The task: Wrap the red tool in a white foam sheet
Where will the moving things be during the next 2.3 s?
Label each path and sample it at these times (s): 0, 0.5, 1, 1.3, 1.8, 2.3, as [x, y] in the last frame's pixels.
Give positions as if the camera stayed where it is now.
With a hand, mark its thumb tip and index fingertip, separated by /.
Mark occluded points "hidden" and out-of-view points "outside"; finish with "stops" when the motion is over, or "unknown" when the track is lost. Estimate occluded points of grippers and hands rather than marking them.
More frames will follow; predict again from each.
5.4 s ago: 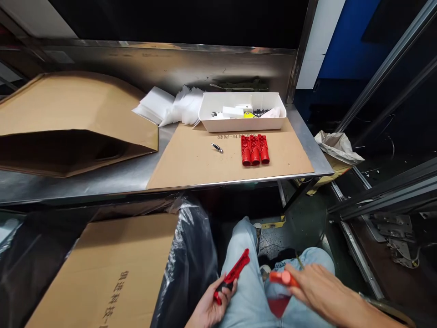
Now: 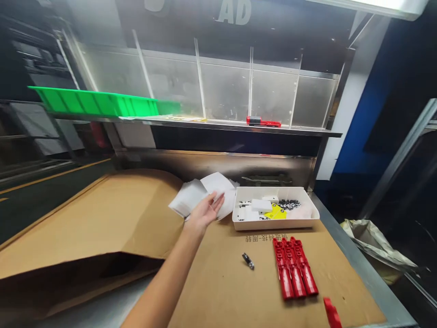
red tool with black grip: hidden [325, 312] outside outside outside outside
white foam sleeve: [220, 191] [281, 240] [314, 269] [308, 276] [317, 282] [301, 301]
left hand: [216, 193]/[216, 191] [276, 245]/[279, 241] [303, 280]/[301, 263] [296, 287]/[304, 277] outside/[333, 312] [312, 310]/[314, 307]

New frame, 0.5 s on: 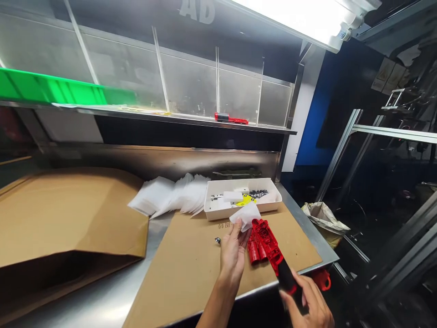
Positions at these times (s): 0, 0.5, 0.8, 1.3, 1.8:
red tool with black grip: [277, 260] [277, 268] [279, 271] [285, 280] [289, 293]
white foam sleeve: [245, 216] [267, 229] [262, 233] [269, 238] [259, 254]
left hand: [241, 221]/[243, 217] [257, 235]/[260, 229] [252, 240]/[260, 237] [277, 266]/[280, 255] [266, 257]/[269, 257]
right hand: [281, 286]/[286, 270] [288, 305]/[292, 283] [291, 308]/[295, 287] [292, 302]/[302, 276] [288, 305]/[303, 272]

